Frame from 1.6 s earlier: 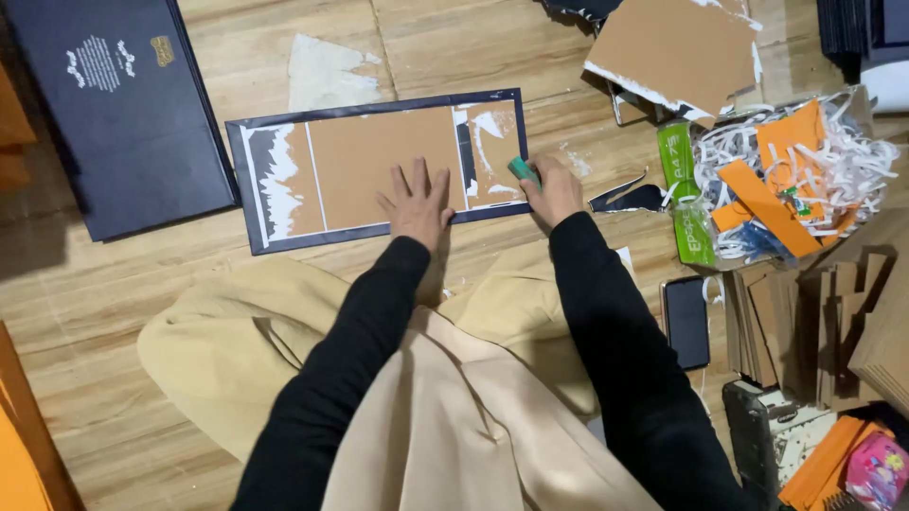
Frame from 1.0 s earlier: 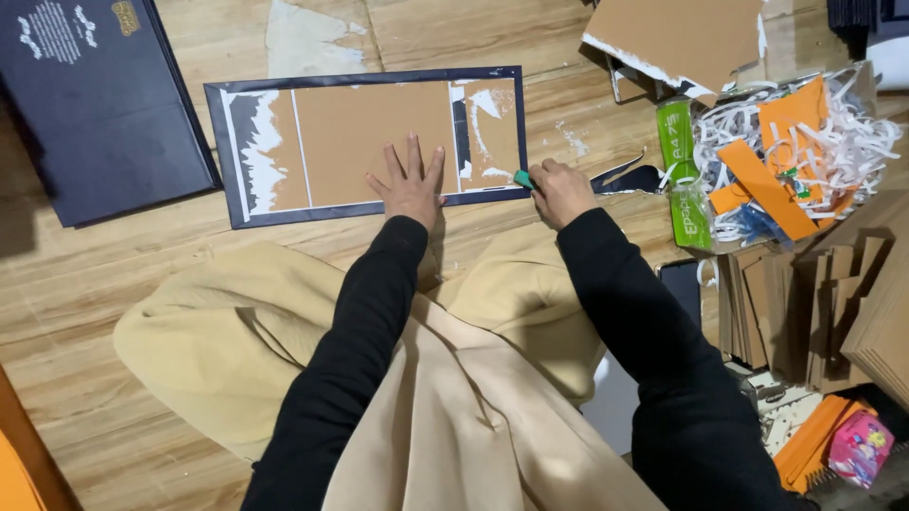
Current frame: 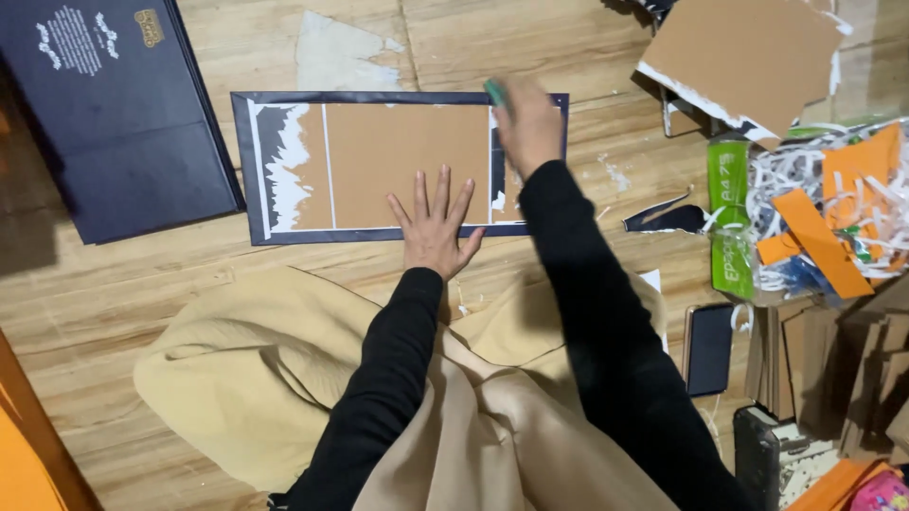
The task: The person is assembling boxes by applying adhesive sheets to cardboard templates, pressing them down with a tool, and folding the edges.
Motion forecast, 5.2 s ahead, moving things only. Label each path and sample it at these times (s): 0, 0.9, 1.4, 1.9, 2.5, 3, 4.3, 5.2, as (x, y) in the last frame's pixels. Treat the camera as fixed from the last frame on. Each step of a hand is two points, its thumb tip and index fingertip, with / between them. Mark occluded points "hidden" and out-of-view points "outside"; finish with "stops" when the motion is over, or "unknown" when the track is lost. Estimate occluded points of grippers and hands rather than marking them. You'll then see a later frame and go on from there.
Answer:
green pressing tool: (497, 95) (530, 126) (558, 135) (462, 94) (488, 99) (443, 83) (363, 99) (322, 60)
left hand: (484, 227)/(471, 179) (480, 228)/(475, 183) (480, 228)/(475, 183) (483, 227)/(474, 180) (482, 227)/(473, 181) (482, 226)/(473, 179) (472, 238)/(467, 185) (460, 230)/(462, 194)
right hand: (498, 111)/(497, 79) (525, 136)/(533, 111) (550, 143)/(562, 121) (477, 94)/(463, 83) (498, 110)/(492, 87) (450, 92)/(445, 74) (371, 103)/(363, 95) (335, 68)/(325, 47)

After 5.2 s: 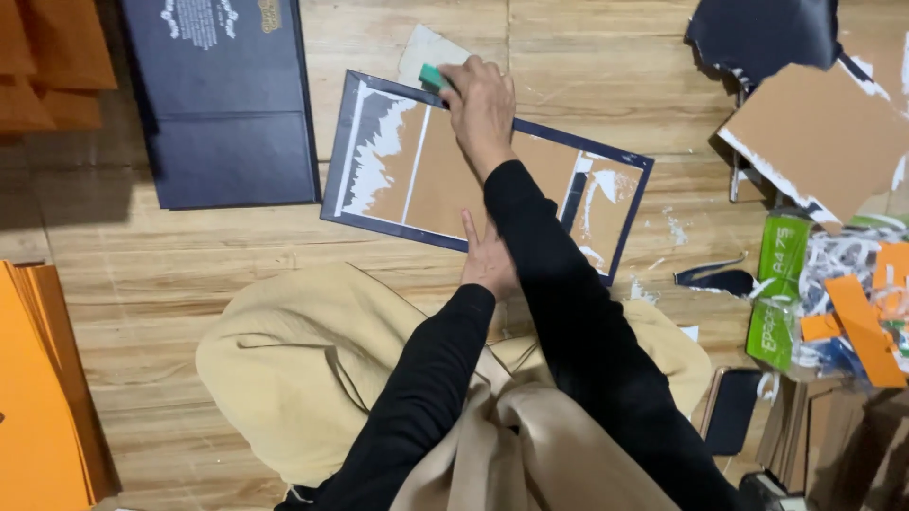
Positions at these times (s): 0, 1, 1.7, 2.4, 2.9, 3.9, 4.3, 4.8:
green pressing tool: (435, 78) (411, 88) (395, 95) (389, 136) (660, 156) (646, 294) (662, 301) (662, 301)
left hand: (522, 257)/(529, 223) (512, 262)/(519, 219) (520, 268)/(519, 222) (514, 269)/(505, 232) (548, 262)/(550, 216) (502, 266)/(496, 226) (494, 297)/(491, 250) (504, 303)/(493, 253)
right hand: (445, 88)/(441, 68) (422, 102)/(416, 84) (392, 100)/(404, 98) (404, 138)/(395, 126) (658, 165)/(667, 150) (655, 283)/(679, 270) (602, 256)/(609, 252) (605, 249)/(619, 238)

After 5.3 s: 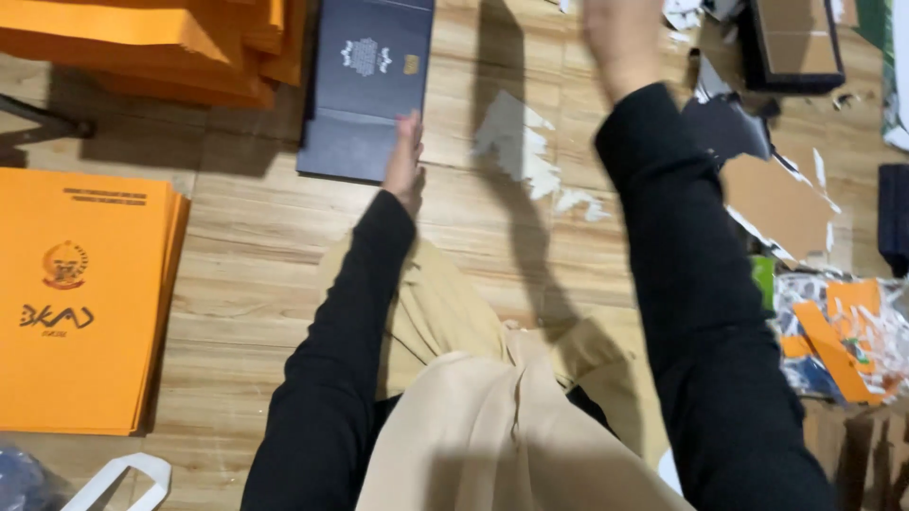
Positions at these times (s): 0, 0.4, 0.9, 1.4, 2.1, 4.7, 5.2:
navy-edged cardboard template: (662, 111) (798, 28) (798, 28) (798, 28) hidden hidden hidden
stack of navy printed covers: (366, 68) (372, 77) (362, 53) (370, 61) (372, 42) stops
left hand: (402, 119)/(415, 112) (292, 173)/(329, 183) (334, 146)/(318, 147) (336, 165)/(296, 169) (423, 173)/(396, 138) outside outside
right hand: (566, 12)/outside (412, 231)/(388, 185) (486, 277)/(488, 244) (489, 281)/(492, 247) (772, 215)/(754, 210) (820, 68)/(805, 56) unknown

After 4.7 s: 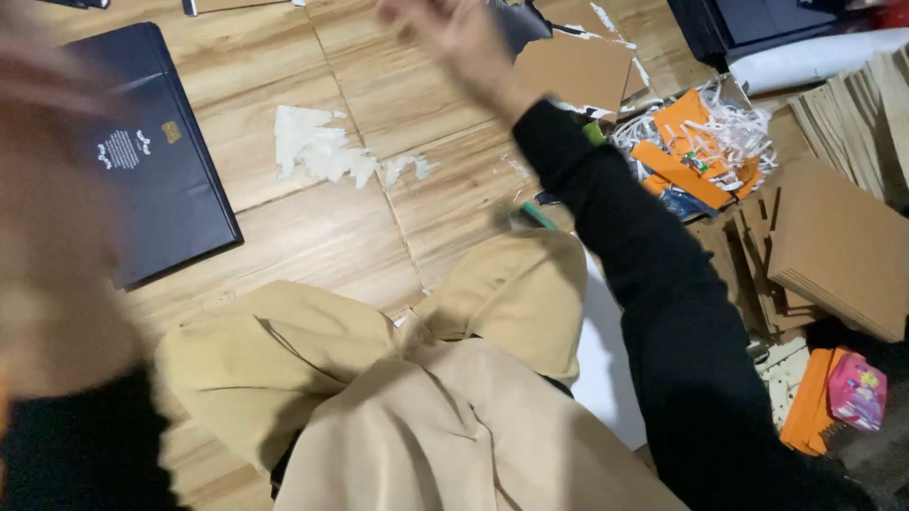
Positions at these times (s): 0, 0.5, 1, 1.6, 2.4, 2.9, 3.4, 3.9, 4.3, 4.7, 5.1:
white-backed adhesive sheet: hidden hidden outside (646, 4) (612, 15) (538, 48) (412, 104) (376, 168) (379, 174) (370, 158) (348, 165)
left hand: (406, 184)/(403, 85) (658, 275)/(664, 230) (637, 224)/(639, 218) (556, 154)/(559, 159) outside unknown

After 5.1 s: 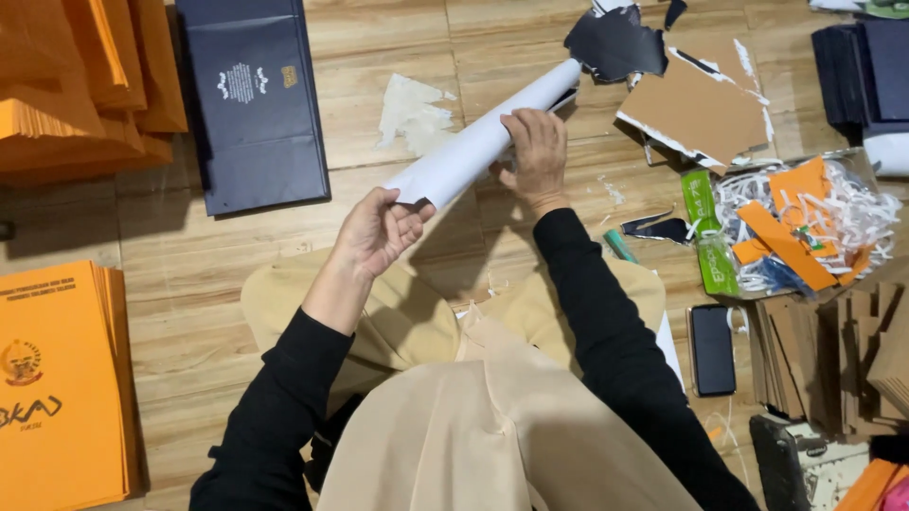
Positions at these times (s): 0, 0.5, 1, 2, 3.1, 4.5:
white-backed adhesive sheet: (483, 142) (466, 139) (515, 166) (444, 140) (457, 177) (464, 183)
left hand: (396, 194)/(414, 202) (332, 178)/(367, 160) (423, 213)/(434, 201) (411, 175)/(401, 168) (439, 228)/(446, 204) (412, 206)/(381, 169)
right hand: (499, 164)/(505, 117) (552, 113)/(535, 102) (523, 118)/(533, 120) (483, 181)/(480, 183) (488, 228)/(537, 201) (487, 227)/(491, 170)

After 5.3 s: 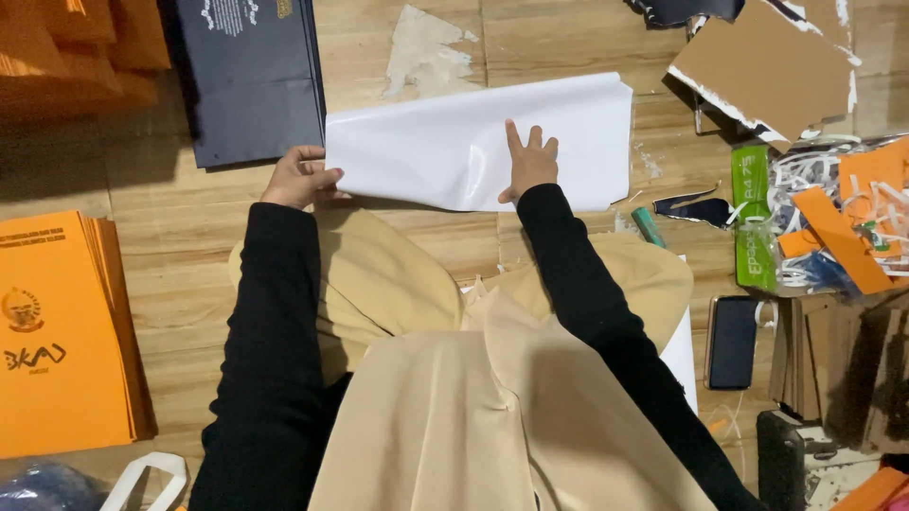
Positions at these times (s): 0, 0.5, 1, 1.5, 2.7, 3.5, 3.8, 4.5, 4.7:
torn-edged cardboard piece: (763, 72) (763, 72) (763, 72) (763, 72) (763, 72) (763, 72) (763, 72) (771, 92) (671, 119)
left hand: (339, 179)/(323, 158) (360, 123)/(346, 94) (472, 70)/(459, 97) (457, 81)/(461, 71) (477, 151)/(514, 93) (474, 132)/(522, 89) (476, 140)/(519, 93) (488, 160)/(492, 108) (486, 164)/(489, 112)
right hand: (498, 198)/(511, 122) (500, 199)/(512, 120) (501, 196)/(513, 114) (505, 195)/(513, 110) (508, 193)/(516, 118) (602, 74)/(616, 62) (670, 48)/(674, 31) (774, 126)/(767, 94) (690, 163)/(674, 130)

